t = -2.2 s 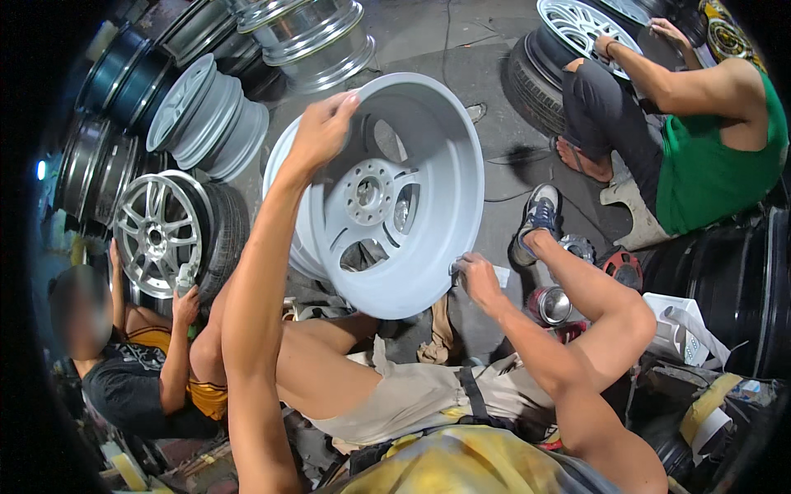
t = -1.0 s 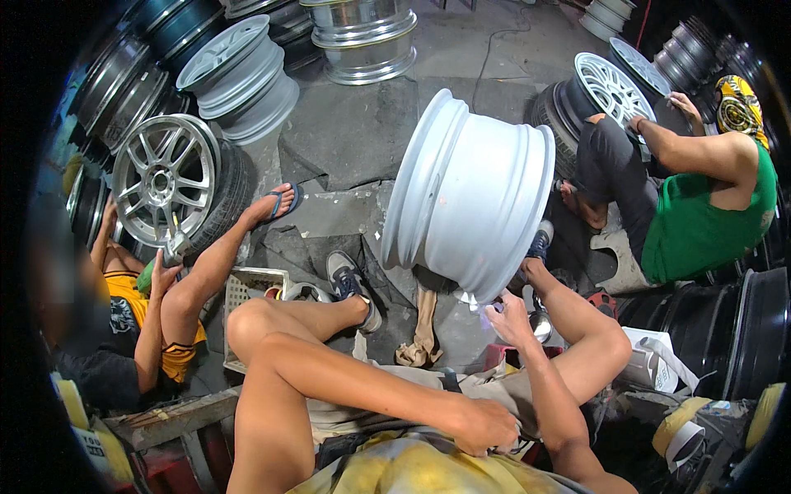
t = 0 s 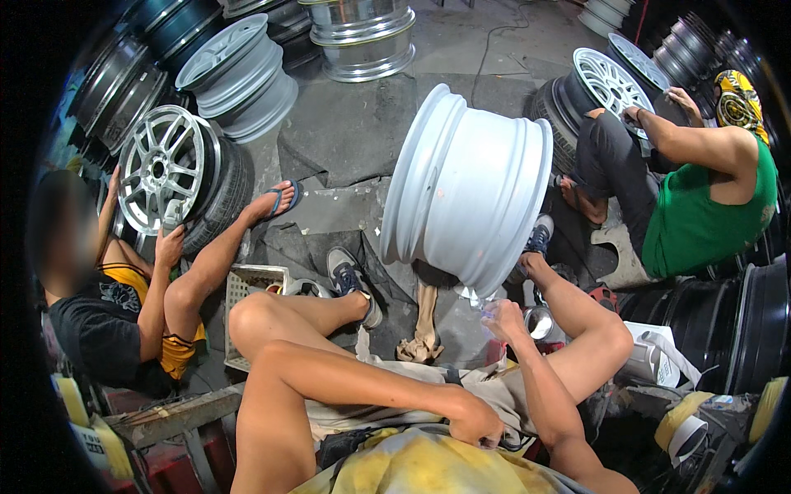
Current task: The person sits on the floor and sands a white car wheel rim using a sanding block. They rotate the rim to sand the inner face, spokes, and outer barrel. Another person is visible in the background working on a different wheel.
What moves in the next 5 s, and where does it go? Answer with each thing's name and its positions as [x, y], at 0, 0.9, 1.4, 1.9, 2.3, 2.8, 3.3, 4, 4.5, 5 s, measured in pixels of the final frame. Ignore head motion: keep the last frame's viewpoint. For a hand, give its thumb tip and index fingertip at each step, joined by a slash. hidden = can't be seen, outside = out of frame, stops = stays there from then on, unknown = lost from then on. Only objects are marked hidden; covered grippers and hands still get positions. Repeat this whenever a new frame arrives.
white car wheel rim: [468, 191] [466, 190] [485, 187] [481, 174] [486, 169] [486, 171] [483, 167] [483, 168] [485, 168] [477, 168]
gray-purple sandpaper piece: [488, 312] [477, 318] [447, 344] [448, 331] [440, 322] [430, 311] [433, 319] [437, 322] [438, 320] [436, 314]
left hand: [469, 452]/[468, 450] [390, 193]/[384, 217] [435, 168]/[423, 206] [433, 145]/[412, 156] [429, 154]/[409, 157] [447, 127]/[432, 99] [447, 119]/[434, 99] [471, 149]/[467, 120] [466, 145]/[460, 137] [442, 154]/[426, 158]
right hand: [484, 319]/[490, 313] [469, 329]/[479, 323] [451, 350]/[453, 344] [449, 334]/[453, 330] [445, 295]/[442, 289] [435, 308]/[435, 306] [441, 321]/[440, 317] [436, 326]/[434, 319] [439, 326]/[433, 318] [439, 318]/[433, 314]

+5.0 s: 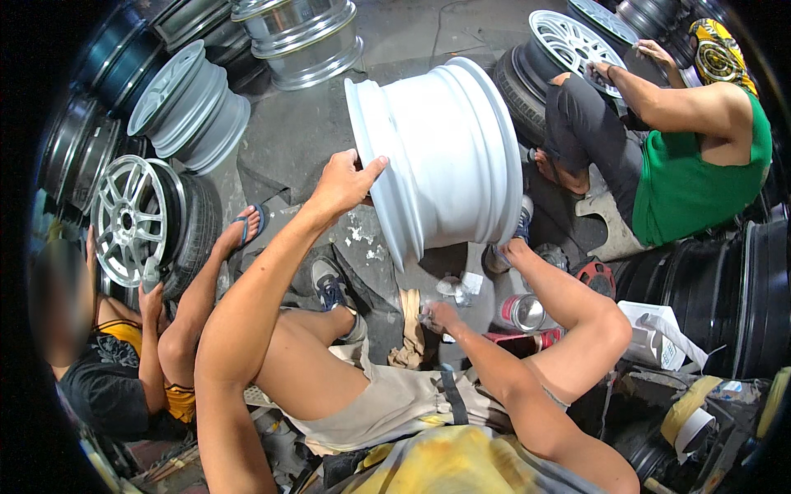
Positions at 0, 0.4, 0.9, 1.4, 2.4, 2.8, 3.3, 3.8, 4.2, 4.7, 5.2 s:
gray-purple sandpaper piece: [426, 312] [425, 314] [425, 312] [427, 298] [454, 281] hidden hidden hidden hidden hidden hidden
dark sanding block: [461, 294] [461, 294] [461, 294] [461, 294] [452, 292] [449, 292] [447, 293] [415, 281] [454, 224] [428, 191] [424, 193]
left hand: [388, 158]/[375, 163] [377, 132]/[372, 140] [401, 121]/[349, 114] [378, 106]/[346, 106] [368, 83]/[381, 84] [370, 88]/[380, 88] [367, 87]/[375, 89] [365, 93]/[370, 102] [365, 110]/[374, 119] stops
right hand: [430, 316]/[423, 312] [426, 313]/[422, 310] [421, 318]/[422, 308] [423, 300]/[425, 298] [450, 288]/[459, 276] [459, 287]/[456, 289] [445, 298]/[450, 287] [416, 286]/[417, 278] [445, 228]/[451, 227] [427, 184]/[438, 192] [421, 182]/[434, 197]

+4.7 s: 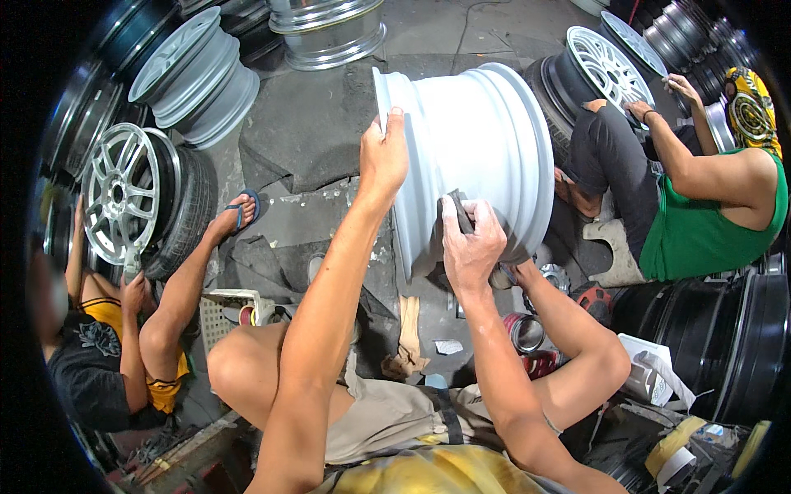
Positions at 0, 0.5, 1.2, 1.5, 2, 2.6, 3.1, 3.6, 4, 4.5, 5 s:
dark sanding block: [460, 212] [455, 213] [465, 189] [463, 182] [455, 200] [452, 198] [455, 163] [464, 205] [464, 171] [456, 211] [452, 169]
left hand: [395, 107]/[400, 116] [395, 112]/[399, 120] [403, 121]/[406, 129] [401, 126]/[405, 129] [397, 129]/[402, 135] [394, 128]/[397, 135] [404, 129]/[408, 137] [400, 130]/[405, 136] [404, 134]/[409, 142] stops
right hand: [451, 199]/[462, 209] [445, 196]/[457, 213] [451, 174]/[469, 187] [448, 172]/[464, 183] [443, 186]/[458, 198] [437, 183]/[454, 195] [446, 168]/[462, 180] [447, 187]/[469, 204] [453, 175]/[472, 190] [444, 193]/[461, 208] [442, 168]/[462, 183]

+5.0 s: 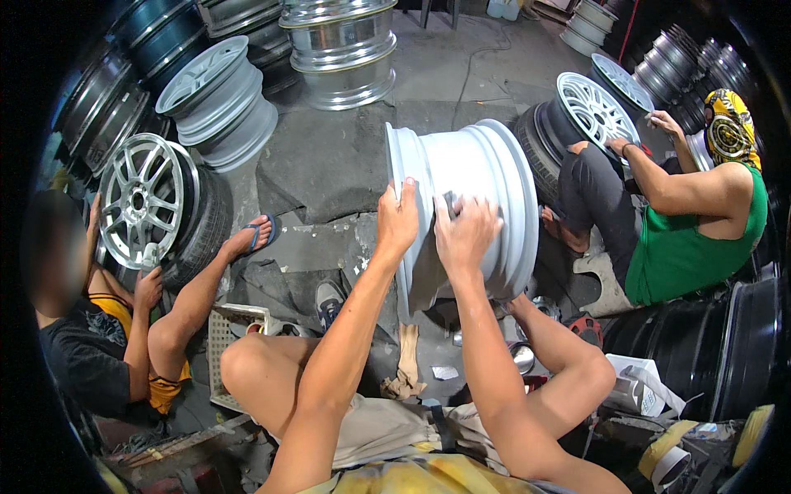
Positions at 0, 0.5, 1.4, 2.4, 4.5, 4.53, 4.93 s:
white car wheel rim: [462, 215] [458, 205] [463, 218] [459, 207] [448, 218] [450, 219] [457, 241]
dark sanding block: [450, 206] [454, 225] [418, 361] [451, 311] [463, 303] stops
left hand: [410, 178]/[412, 183] [409, 184]/[412, 188] [435, 214]/[382, 167] [397, 161]/[390, 177] [384, 149]/[362, 151] [384, 150]/[359, 152] [390, 187]/[386, 204]
right hand: [441, 205]/[458, 218] [444, 224]/[463, 239] [427, 359]/[433, 355] [444, 314]/[450, 304] [368, 344]/[368, 342] [372, 346]/[372, 343] [414, 340]/[415, 339]

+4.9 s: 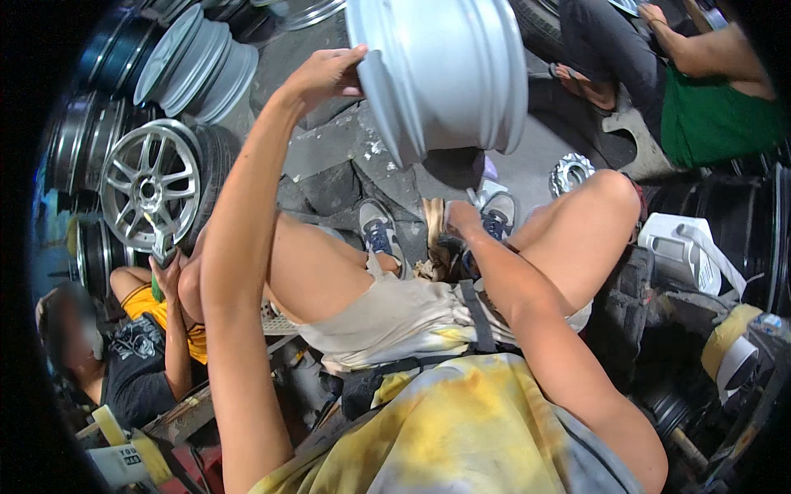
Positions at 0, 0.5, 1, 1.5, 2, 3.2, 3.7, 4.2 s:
white car wheel rim: [439, 72] [422, 47] [429, 30] stops
yellow-backed sandpaper piece: hidden hidden [443, 231] [443, 234] [400, 159] [445, 98] [440, 50] [448, 91]
left hand: [359, 48]/[365, 70] [368, 52]/[374, 77] [350, 26]/[351, 37] [335, 33]/[339, 45] [380, 83]/[395, 84] [457, 68]/[439, 80] [408, 79]/[407, 65] [423, 68]/[424, 75]
right hand: [444, 219]/[446, 219] [446, 232]/[444, 231] [449, 221]/[448, 218] [439, 232]/[438, 231] [408, 151]/[410, 148] [459, 79]/[457, 79] [469, 86]/[472, 80] [460, 81]/[462, 78]

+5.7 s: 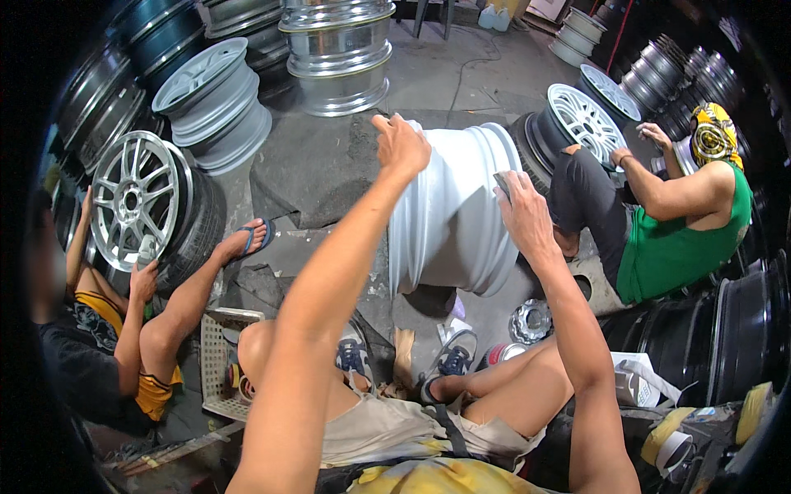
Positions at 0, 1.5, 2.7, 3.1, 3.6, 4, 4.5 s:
yellow-backed sandpaper piece: [503, 185] [489, 203] [499, 203] [496, 186] [499, 201] [484, 283] [458, 358]
left hand: [418, 133]/[399, 125] [407, 143]/[400, 154] [408, 146]/[401, 156] [408, 147]/[400, 158] [410, 147]/[403, 157] [411, 143]/[405, 152] [411, 135]/[402, 146]
right hand: [501, 192]/[506, 182] [499, 212]/[495, 186] [502, 212]/[498, 188] [500, 202]/[494, 179] [505, 211]/[497, 191] [483, 289]/[495, 280] [460, 346]/[460, 342]

